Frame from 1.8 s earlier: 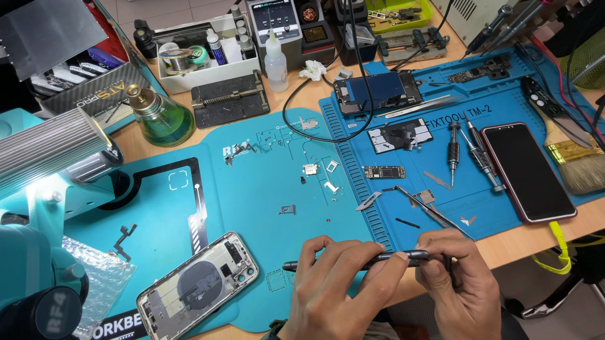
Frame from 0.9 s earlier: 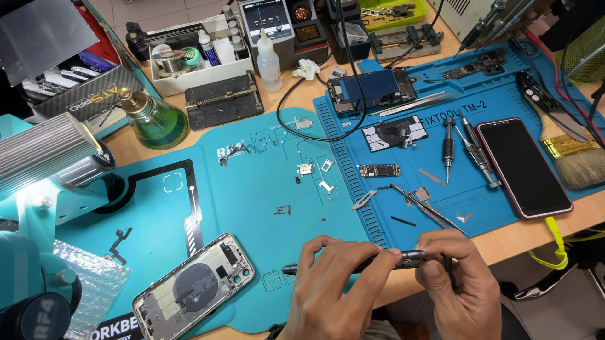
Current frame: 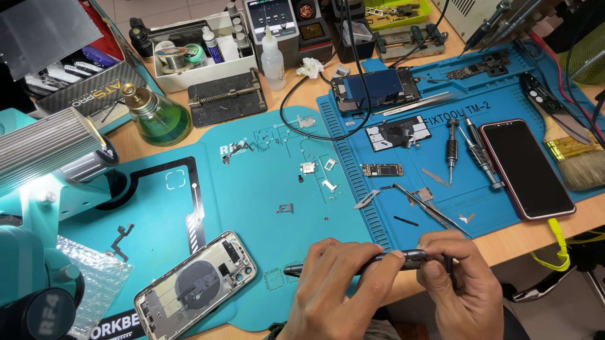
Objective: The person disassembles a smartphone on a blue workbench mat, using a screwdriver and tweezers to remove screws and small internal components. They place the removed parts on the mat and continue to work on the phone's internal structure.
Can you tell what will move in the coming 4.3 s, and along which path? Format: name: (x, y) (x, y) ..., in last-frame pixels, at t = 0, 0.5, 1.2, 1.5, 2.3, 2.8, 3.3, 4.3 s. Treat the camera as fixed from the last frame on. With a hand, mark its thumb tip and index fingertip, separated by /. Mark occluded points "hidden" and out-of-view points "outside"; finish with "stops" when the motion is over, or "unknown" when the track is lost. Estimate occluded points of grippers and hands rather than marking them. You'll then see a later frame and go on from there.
dark-edged silver phone housing: (357, 264) (356, 265) (354, 266) (356, 266) (360, 266) (360, 268) (357, 268) (369, 283)
left hand: (403, 290)/(400, 257) (398, 275)/(396, 258) (412, 307)/(396, 259) (407, 309)/(396, 259) (387, 264)/(392, 262) (399, 285)/(398, 255) (382, 265)/(392, 263) (354, 257)/(364, 245)
right hand: (429, 260)/(422, 253) (428, 260)/(421, 252) (426, 259)/(420, 253) (427, 261)/(420, 254) (428, 262)/(423, 254) (431, 264)/(424, 255) (428, 264)/(420, 256) (438, 251)/(425, 231)

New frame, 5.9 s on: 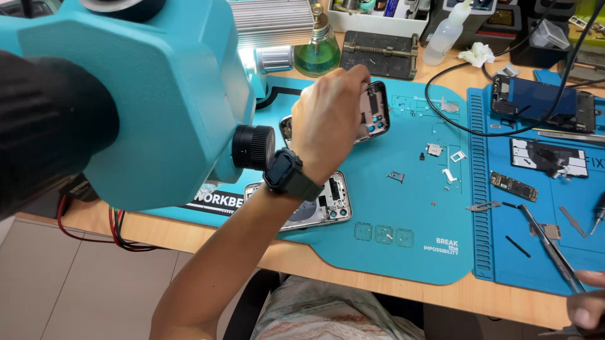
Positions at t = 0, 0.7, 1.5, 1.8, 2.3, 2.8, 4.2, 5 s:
dark-edged silver phone housing: (338, 115) (324, 120) (316, 126) stops
white phone housing: (299, 202) (299, 202) (317, 208) (428, 250) (438, 244) (439, 240) (439, 241) (436, 244)
gray precision screwdriver: hidden hidden outside outside outside (584, 281) (539, 300) (542, 290)
left hand: (346, 93)/(360, 87) (353, 118)/(334, 103) (332, 230)/(337, 169) (455, 290)/(481, 230) (454, 284)/(486, 230) (459, 278)/(457, 236) (425, 270)/(392, 204) (423, 273)/(394, 214)

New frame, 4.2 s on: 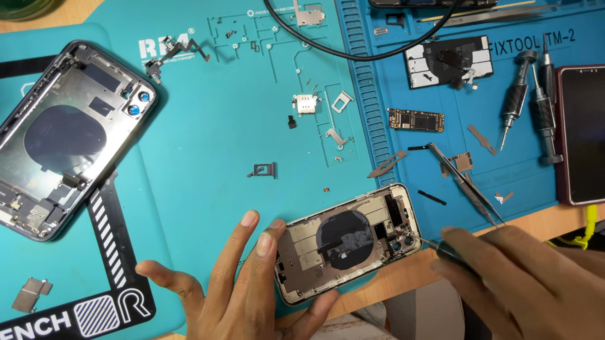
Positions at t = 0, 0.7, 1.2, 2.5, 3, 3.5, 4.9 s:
white phone housing: (344, 243) (342, 246) (342, 250) (346, 248) (346, 248) (343, 252) (366, 263)
gray precision screwdriver: (463, 259) (464, 247) (466, 247) (503, 236) (523, 242) (564, 253) (502, 276)
left hand: (337, 289)/(261, 234) (336, 291)/(274, 238) (398, 253)/(397, 255) (320, 205)/(330, 203) (208, 218)/(224, 191) (354, 296)/(347, 216) (382, 301)/(324, 242)
right hand: (461, 279)/(434, 244) (454, 279)/(437, 210) (449, 275)/(438, 227) (519, 224)/(490, 235) unknown

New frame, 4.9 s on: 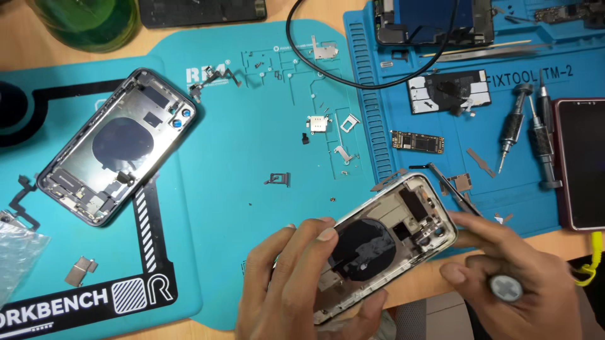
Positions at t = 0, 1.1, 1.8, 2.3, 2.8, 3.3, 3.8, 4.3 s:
white phone housing: (364, 250) hidden (401, 278) (403, 284) (393, 284) stops
gray precision screwdriver: (501, 283) (559, 158) (526, 179) stops
dark gray precision screwdriver: (512, 127) (512, 127) (550, 141) (446, 316) (417, 321) (421, 317) (424, 323) (415, 332)
right hand: (447, 263)/(459, 211) (550, 166)/(563, 127) (547, 158)/(566, 132) (448, 289)/(434, 289) outside/(418, 300) (422, 321)/outside (438, 339)/(429, 302) outside/(425, 313)

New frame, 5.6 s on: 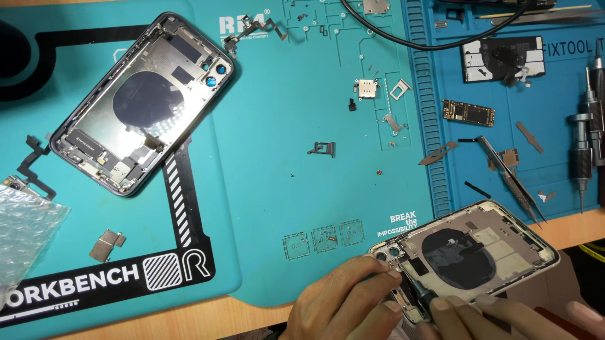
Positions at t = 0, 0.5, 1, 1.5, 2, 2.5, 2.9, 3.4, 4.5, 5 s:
white phone housing: (461, 262) (456, 259) (457, 260) (459, 258) (462, 262) (461, 264) (460, 263) (462, 264) (446, 259) (457, 259)
dark gray precision screwdriver: (430, 300) (431, 296) (438, 305) (435, 303) (426, 294) (431, 291) (437, 289) (436, 291) (443, 237) (379, 193)
left hand: (397, 291)/(384, 311) (402, 297)/(388, 311) (406, 300)/(389, 314) (404, 298)/(388, 310) (399, 296)/(384, 312) (401, 301)/(384, 313) (403, 299)/(387, 315) (407, 305)/(387, 314) (400, 288)/(397, 298) (395, 283)/(393, 281)
right hand: outside/(456, 288) (438, 335)/(442, 298) outside/(459, 308) (438, 335)/(442, 290) outside/(436, 284) outside/(440, 287) (453, 325)/(444, 278) (444, 325)/(438, 276) (443, 244)/(433, 210) (369, 210)/(341, 189)

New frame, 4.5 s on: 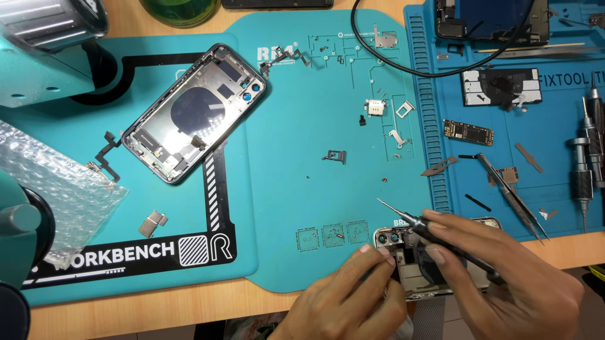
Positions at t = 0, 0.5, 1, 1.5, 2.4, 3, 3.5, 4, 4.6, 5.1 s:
dark gray precision screwdriver: (440, 240) (382, 198) (384, 203) (447, 245) (417, 262) (416, 263) (416, 255) (416, 254) (378, 194) (497, 191)
left hand: (398, 282)/(395, 290) (393, 275)/(392, 276) (395, 286)/(390, 284) (413, 297)/(392, 286) (411, 294)/(394, 278) (409, 293)/(387, 290) (407, 290)/(387, 285) (403, 288)/(389, 281) (407, 292)/(392, 285) (417, 309)/(393, 267)
right hand: (439, 246)/(431, 216) (373, 212)/(350, 192) (384, 226)/(341, 187) (424, 242)/(417, 229) (397, 251)/(402, 239) (403, 242)/(399, 235) (398, 251)/(395, 234) (399, 249)/(397, 239) (364, 197)/(361, 193) (468, 197)/(462, 162)

